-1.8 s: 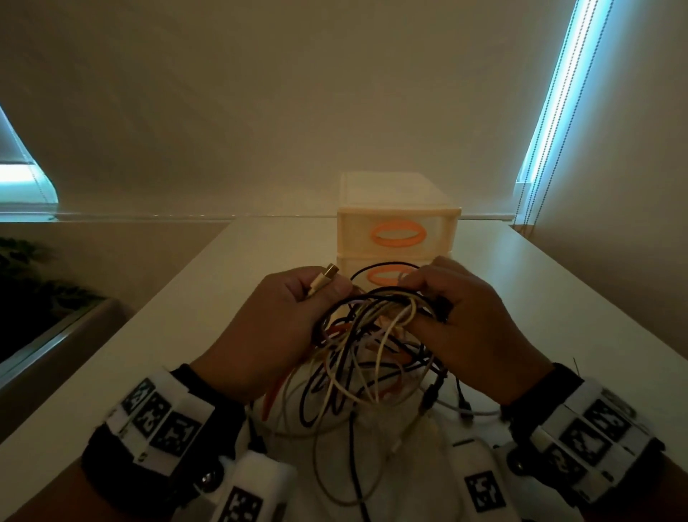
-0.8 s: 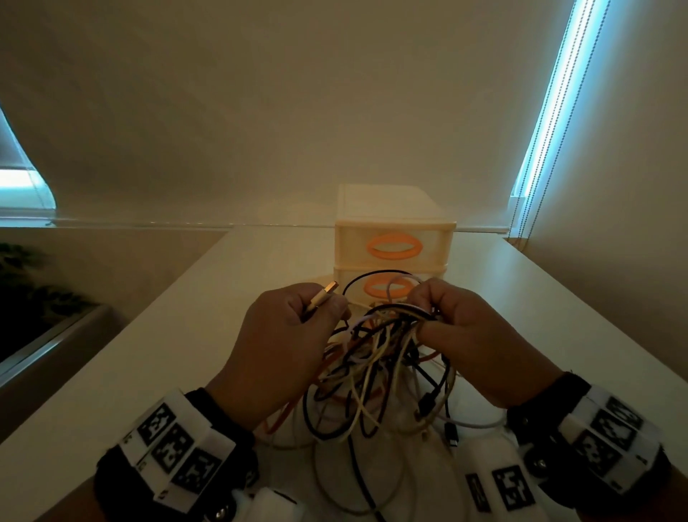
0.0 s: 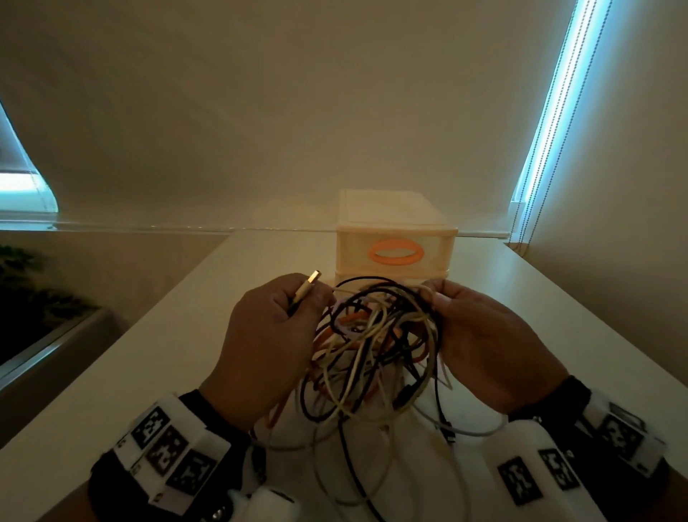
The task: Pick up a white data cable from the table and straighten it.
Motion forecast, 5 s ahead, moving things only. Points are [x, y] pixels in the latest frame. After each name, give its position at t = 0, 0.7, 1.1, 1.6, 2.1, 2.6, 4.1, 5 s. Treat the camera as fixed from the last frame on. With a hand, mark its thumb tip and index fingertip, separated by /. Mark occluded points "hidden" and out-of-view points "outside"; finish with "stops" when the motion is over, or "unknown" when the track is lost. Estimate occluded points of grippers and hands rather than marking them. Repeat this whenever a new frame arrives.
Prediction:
white USB data cable: [335, 291] [333, 317] [347, 328] [334, 315] [344, 326] [346, 324] [293, 280] [319, 327]
tangled bunch of cables: [371, 350] [386, 362] [385, 382] [376, 374] [379, 387] [381, 386] [362, 385] [362, 402]
left hand: [323, 285]/[334, 309] [357, 317]/[354, 349] [384, 333]/[376, 355] [367, 324]/[364, 331] [377, 333]/[370, 355] [374, 331]/[372, 348] [339, 293]/[320, 313] [347, 343]/[321, 367]
right hand: [431, 295]/[412, 302] [427, 276]/[411, 285] [407, 309]/[398, 311] [402, 336]/[402, 333] [393, 331]/[392, 335] [400, 320]/[375, 313] [397, 359]/[394, 344] [388, 353]/[382, 336]

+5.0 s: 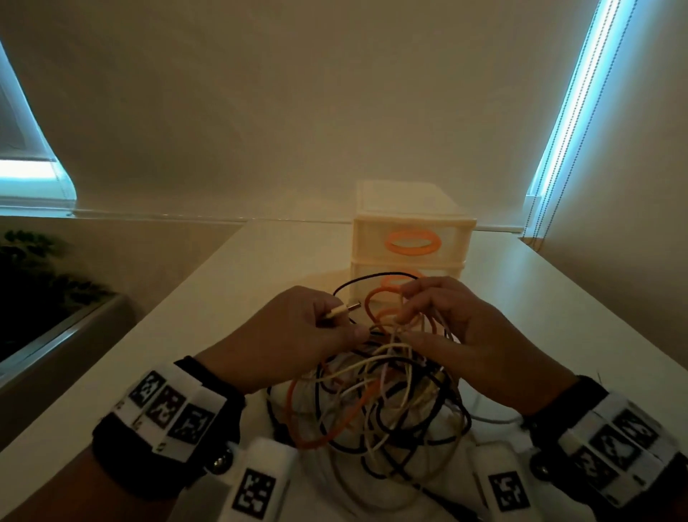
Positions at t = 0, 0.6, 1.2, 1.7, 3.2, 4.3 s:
white USB data cable: [338, 313] [348, 312] [324, 281] [283, 311] [294, 294] [300, 303]
black USB data cable: hidden hidden [301, 370] [285, 342] stops
tangled bunch of cables: [378, 387] [389, 372] [369, 380] [362, 359] [364, 405] [364, 405]
left hand: [365, 330]/[339, 352] [384, 332]/[379, 351] [340, 286]/[343, 315] [237, 202]/[258, 251] [233, 206]/[248, 227] [257, 227]/[270, 247]
right hand: [405, 341]/[400, 324] [415, 357]/[415, 334] [404, 364]/[396, 348] [444, 288]/[428, 311] [373, 333]/[372, 358] [380, 336]/[390, 357]

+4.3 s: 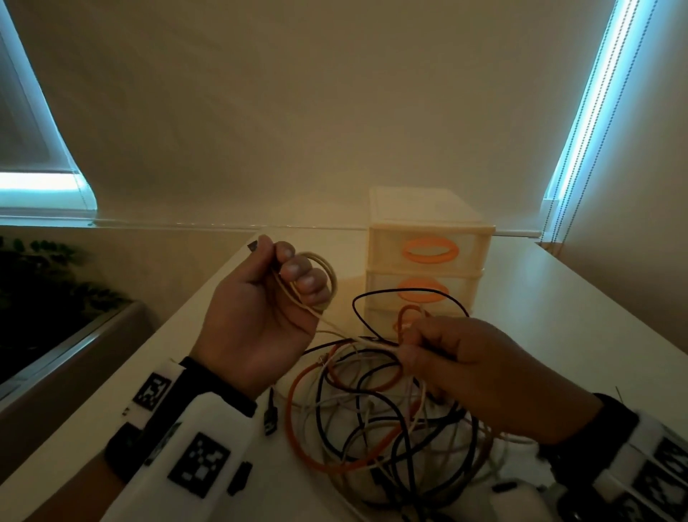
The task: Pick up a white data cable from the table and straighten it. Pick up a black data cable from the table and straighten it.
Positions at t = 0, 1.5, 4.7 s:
white USB data cable: [318, 314] [357, 306] hidden
left hand: [274, 238]/[288, 258] [305, 252]/[315, 283] unknown
right hand: [400, 349]/[410, 370] [393, 352]/[388, 366] unknown

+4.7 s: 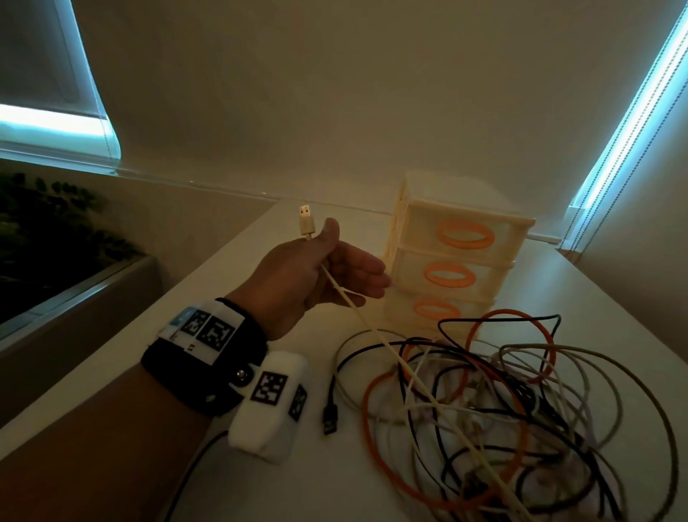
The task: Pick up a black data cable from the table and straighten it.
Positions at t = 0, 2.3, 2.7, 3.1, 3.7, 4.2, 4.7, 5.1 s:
white USB data cable: hidden hidden [358, 387] [343, 398] [333, 404] [309, 388] [319, 376] [367, 372]
black USB data cable: [365, 350] [365, 350] [365, 350] [365, 350] [365, 350] [375, 325] [365, 275] [384, 252]
tangled bunch of cables: [484, 420] hidden [459, 393] [443, 388] [460, 383] stops

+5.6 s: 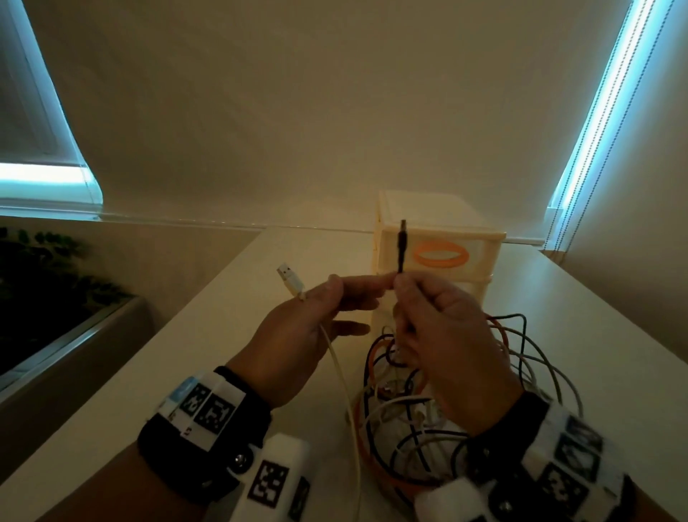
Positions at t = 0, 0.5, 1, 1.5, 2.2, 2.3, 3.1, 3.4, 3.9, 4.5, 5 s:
white USB data cable: [346, 387] [354, 393] [328, 377] [271, 376] [343, 380] [338, 379] [324, 384] [322, 384] [318, 381] [348, 386] [338, 379]
black USB data cable: [400, 269] [347, 285] [343, 331] [337, 331] [350, 337] [347, 333] [359, 339] [362, 348] [357, 346] [354, 336] [343, 326]
tangled bunch of cables: [435, 409] [435, 409] [435, 409] [435, 409] [435, 409] [435, 409] [435, 409] [435, 409] [435, 409] [437, 420] [410, 420]
left hand: [330, 278]/[372, 287] [354, 288]/[392, 309] [303, 252]/[340, 274] [274, 241]/[287, 250] [329, 264]/[363, 285] [317, 262]/[349, 281] [320, 259]/[344, 289] [317, 257]/[351, 286] [312, 259]/[315, 297] [353, 284]/[361, 326] [305, 258]/[321, 286]
right hand: [401, 280]/[375, 284] [362, 313]/[358, 353] [399, 333]/[389, 351] [418, 324]/[421, 350] [372, 357]/[361, 352] [380, 350]/[380, 364] [395, 338]/[397, 357] [384, 340]/[393, 364] [394, 324]/[412, 354] [371, 326]/[372, 332] [367, 344]/[367, 360]

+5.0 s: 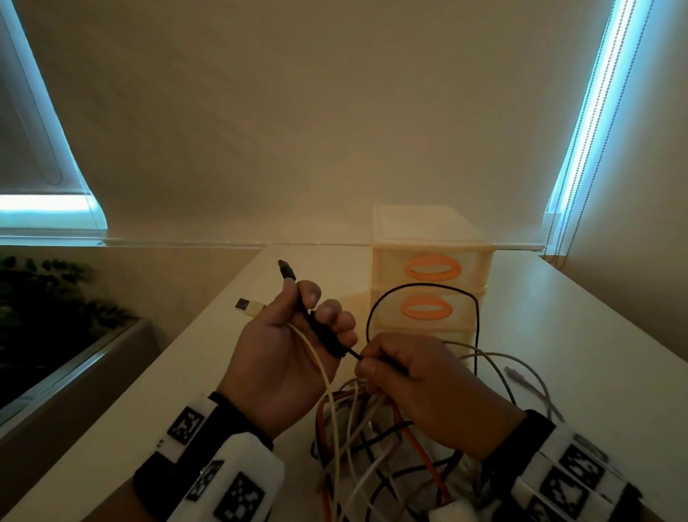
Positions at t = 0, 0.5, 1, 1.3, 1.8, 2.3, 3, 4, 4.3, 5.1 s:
white USB data cable: [331, 400] [309, 390] [323, 393] [315, 383] [315, 392] [315, 413] [272, 384] [271, 387] [305, 399] [260, 387]
black USB data cable: [338, 344] [339, 342] [349, 348] [354, 328] [355, 338] [366, 329] [333, 257] [347, 251] [366, 275] [341, 264]
tangled bunch of cables: [403, 441] [400, 437] [401, 436] [393, 416] [410, 424] [391, 438] [440, 402] [455, 394] [448, 420] [476, 394]
left hand: [295, 279]/[310, 308] [267, 265]/[272, 295] [287, 269]/[289, 305] [276, 270]/[280, 304] [301, 278]/[335, 306] [341, 312]/[345, 340] [264, 262]/[277, 281] [273, 269]/[283, 284] [314, 284]/[327, 307] [237, 273]/[251, 288]
right hand: [361, 363]/[360, 379] [372, 399]/[373, 357] [379, 385]/[372, 370] [404, 321]/[406, 335] [388, 298]/[376, 275] [367, 386]/[373, 341] [464, 342]/[455, 321] [482, 384]/[450, 364] [386, 349]/[381, 304] [414, 258]/[441, 273]

